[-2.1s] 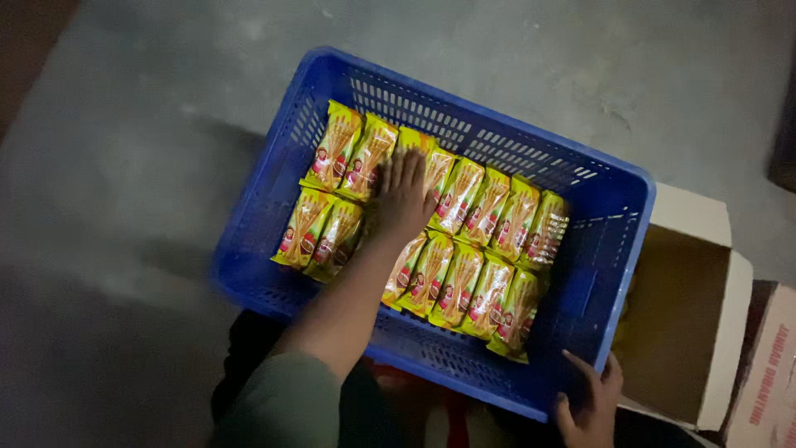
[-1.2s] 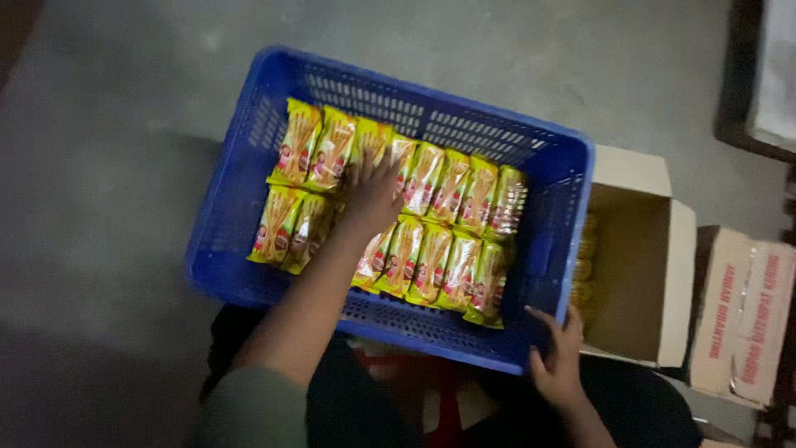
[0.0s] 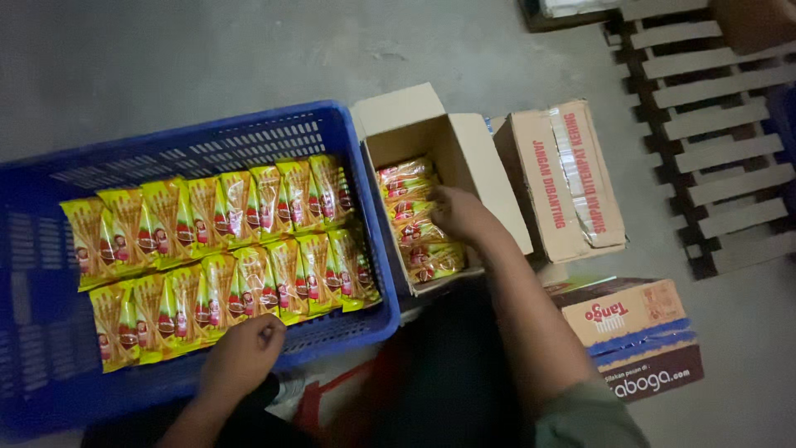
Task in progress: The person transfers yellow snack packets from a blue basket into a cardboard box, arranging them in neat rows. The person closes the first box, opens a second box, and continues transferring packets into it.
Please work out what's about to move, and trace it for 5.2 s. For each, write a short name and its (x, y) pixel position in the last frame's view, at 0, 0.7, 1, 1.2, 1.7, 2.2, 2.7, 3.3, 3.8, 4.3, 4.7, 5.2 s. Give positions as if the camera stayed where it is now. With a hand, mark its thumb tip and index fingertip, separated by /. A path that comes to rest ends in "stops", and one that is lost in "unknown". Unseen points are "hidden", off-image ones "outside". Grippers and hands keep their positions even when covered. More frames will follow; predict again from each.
yellow snack packet: (413, 212) (403, 213) (404, 212) (403, 213) (407, 214) (424, 198) (384, 315) (331, 354) (171, 249) (210, 211) (206, 203) (200, 201)
left hand: (282, 330)/(282, 343) (279, 333)/(280, 345) (280, 334)/(282, 344) (278, 333)/(275, 346) (280, 324)/(279, 339) (279, 329)/(280, 332) (302, 368)/(291, 335) (304, 397)/(292, 363) (186, 286)/(147, 284) (225, 235)/(185, 230) (250, 225)/(210, 199) (246, 221)/(204, 197)
right hand: (433, 214)/(428, 197) (424, 236)/(418, 208) (413, 246)/(408, 209) (421, 234)/(409, 210) (429, 208)/(430, 215) (439, 226)/(457, 208) (410, 345)/(413, 313) (388, 339)/(378, 307) (367, 317)/(364, 273) (376, 315)/(361, 280) (378, 314)/(365, 283) (383, 313)/(369, 282)

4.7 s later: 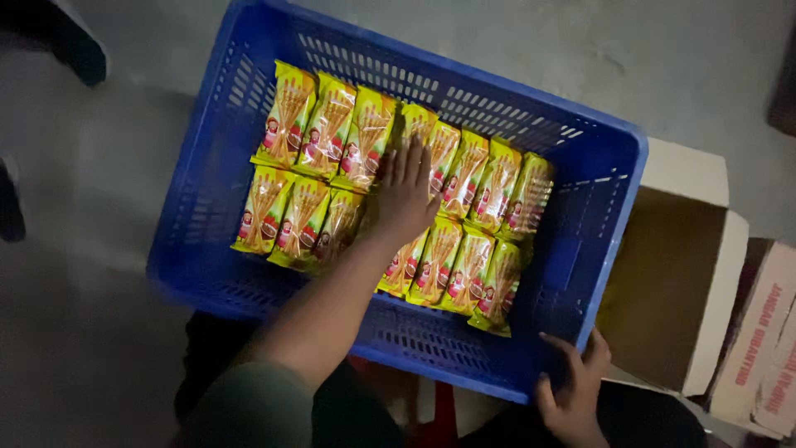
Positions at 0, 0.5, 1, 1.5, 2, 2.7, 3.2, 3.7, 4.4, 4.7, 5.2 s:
yellow snack packet: (602, 248) (602, 248) (602, 248) (602, 248) (602, 248) (602, 248) (571, 238) (564, 242) (644, 254) (670, 342) (488, 437)
left hand: (444, 195)/(427, 147) (444, 189)/(422, 141) (435, 201)/(433, 147) (439, 342)/(441, 317) (448, 359)/(444, 339) (431, 329)/(413, 340) (398, 331)/(400, 319) (397, 333)/(399, 327) (438, 341)/(432, 347) (448, 356)/(434, 348) outside
right hand: (541, 377)/(545, 338) (543, 377)/(548, 339) (543, 376)/(547, 337) (539, 380)/(549, 336) (575, 388)/(600, 356) (605, 296)/(635, 236) (578, 256)/(588, 244) (586, 254)/(580, 242) (652, 301)/(663, 290) (662, 392)/(688, 390) outside/(530, 419)

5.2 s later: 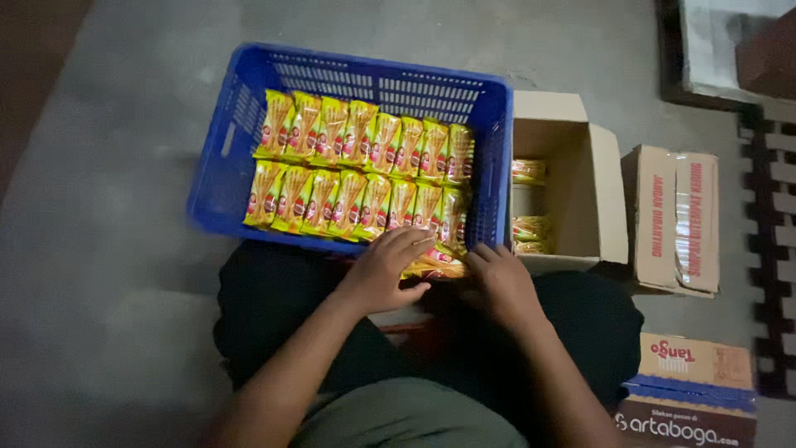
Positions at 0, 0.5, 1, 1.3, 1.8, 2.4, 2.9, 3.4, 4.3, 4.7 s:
yellow snack packet: (433, 264) (423, 260) (382, 158) (392, 127) (395, 130) (390, 127) (393, 131) (387, 128) (390, 136) (390, 136)
left hand: (427, 285)/(436, 244) (400, 273)/(402, 257) (375, 182)/(361, 174) (400, 142)/(384, 143) (404, 141)/(379, 140) (401, 132)/(386, 107) (391, 132)/(381, 109) (393, 128)/(382, 106) (405, 233)/(403, 229) (411, 228)/(407, 234)
right hand: (463, 292)/(467, 261) (456, 269)/(457, 243) (487, 239)/(508, 218) (493, 241)/(508, 216) (492, 240)/(506, 215) (491, 240)/(506, 215) (493, 242)/(508, 219) (489, 242)/(503, 216) (487, 241)/(504, 212) (564, 201)/(579, 176)

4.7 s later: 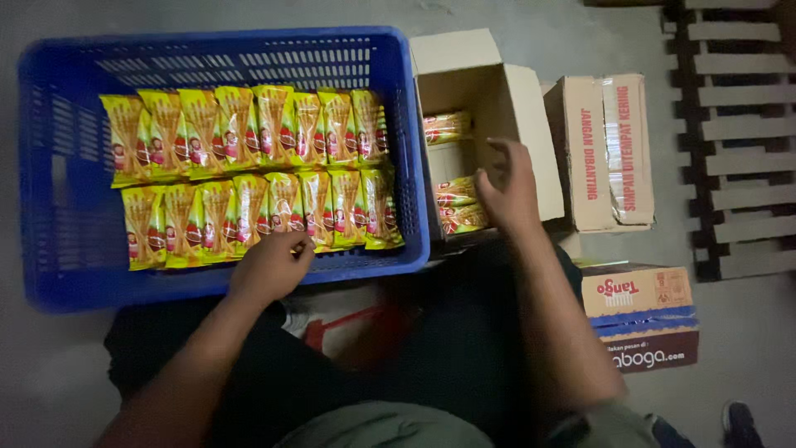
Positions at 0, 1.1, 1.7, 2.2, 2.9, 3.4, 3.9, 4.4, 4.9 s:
yellow snack packet: (458, 192) (441, 191) (440, 185) (456, 151) (334, 299) (330, 268) (278, 136) (313, 116) (306, 116)
left hand: (311, 249)/(311, 253) (309, 257)/(311, 264) (311, 247)/(301, 266) (308, 246)/(307, 251) (327, 334)/(317, 291) (302, 296)/(292, 285) (281, 173)/(257, 169) (326, 146)/(308, 150) (347, 150)/(320, 115)
right hand: (479, 173)/(490, 141) (448, 189)/(439, 181) (458, 182)/(452, 174) (489, 182)/(484, 159) (382, 313)/(379, 276) (401, 247)/(393, 239) (413, 227)/(430, 194) stops

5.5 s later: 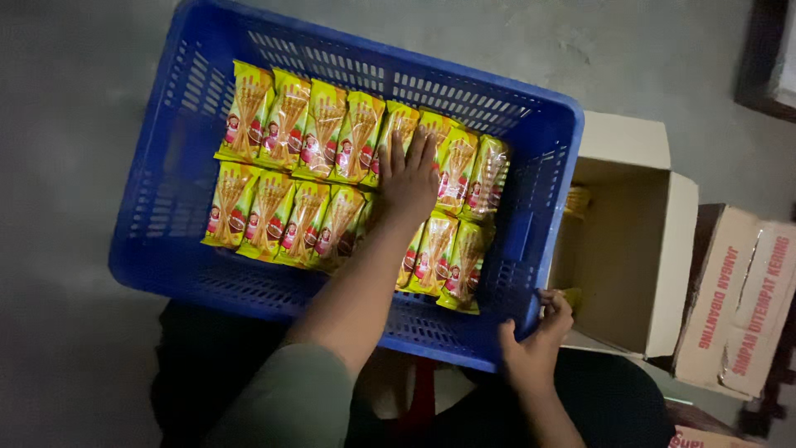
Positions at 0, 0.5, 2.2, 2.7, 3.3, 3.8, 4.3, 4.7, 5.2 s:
yellow snack packet: (576, 202) (576, 202) (560, 197) (539, 205) (536, 201) (606, 232) (462, 347) (422, 375) (415, 250)
left hand: (436, 168)/(431, 133) (447, 189)/(437, 150) (378, 302)/(369, 305) unknown
right hand: (513, 324)/(546, 294) (506, 320)/(545, 292) (565, 214)/(559, 197) (550, 215)/(555, 204) (558, 216)/(556, 220) (587, 274)/(617, 269) (491, 384)/(495, 350) (459, 398)/(457, 359) (511, 305)/(544, 283)

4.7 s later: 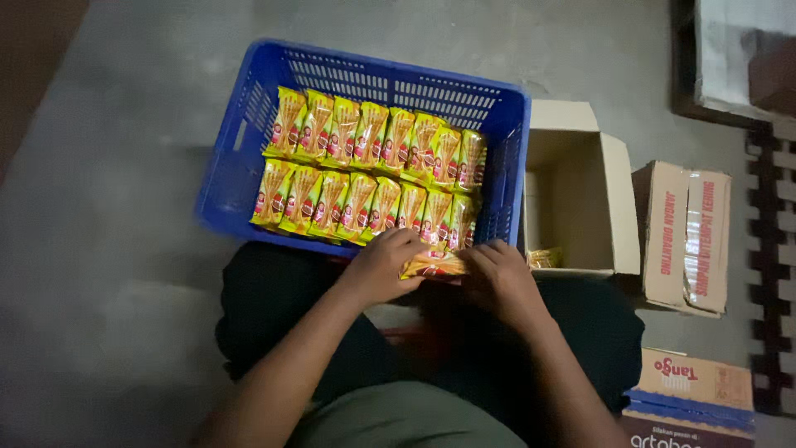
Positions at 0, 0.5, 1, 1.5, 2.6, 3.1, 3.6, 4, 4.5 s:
yellow snack packet: (435, 265) (421, 185) (453, 143) (450, 149) (448, 144) (449, 151) stops
yellow snack packet: (544, 259) (544, 259) (544, 259) (544, 259) (544, 259) (544, 259) (544, 259) (537, 255) (527, 253)
left hand: (420, 279)/(428, 250) (408, 210)/(398, 200) (453, 161)/(437, 156) (462, 183)/(461, 150) (458, 169)/(463, 140) (422, 239)/(424, 232) (432, 233)/(425, 239) (427, 229)/(420, 238) (423, 237)/(415, 247)
right hand: (465, 291)/(460, 257) (499, 235)/(521, 214) (498, 240)/(521, 216) (497, 242)/(519, 215) (496, 244)/(520, 216) (498, 244)/(523, 219) (552, 222)/(568, 201) (550, 246)/(539, 233) (533, 235)/(533, 239)

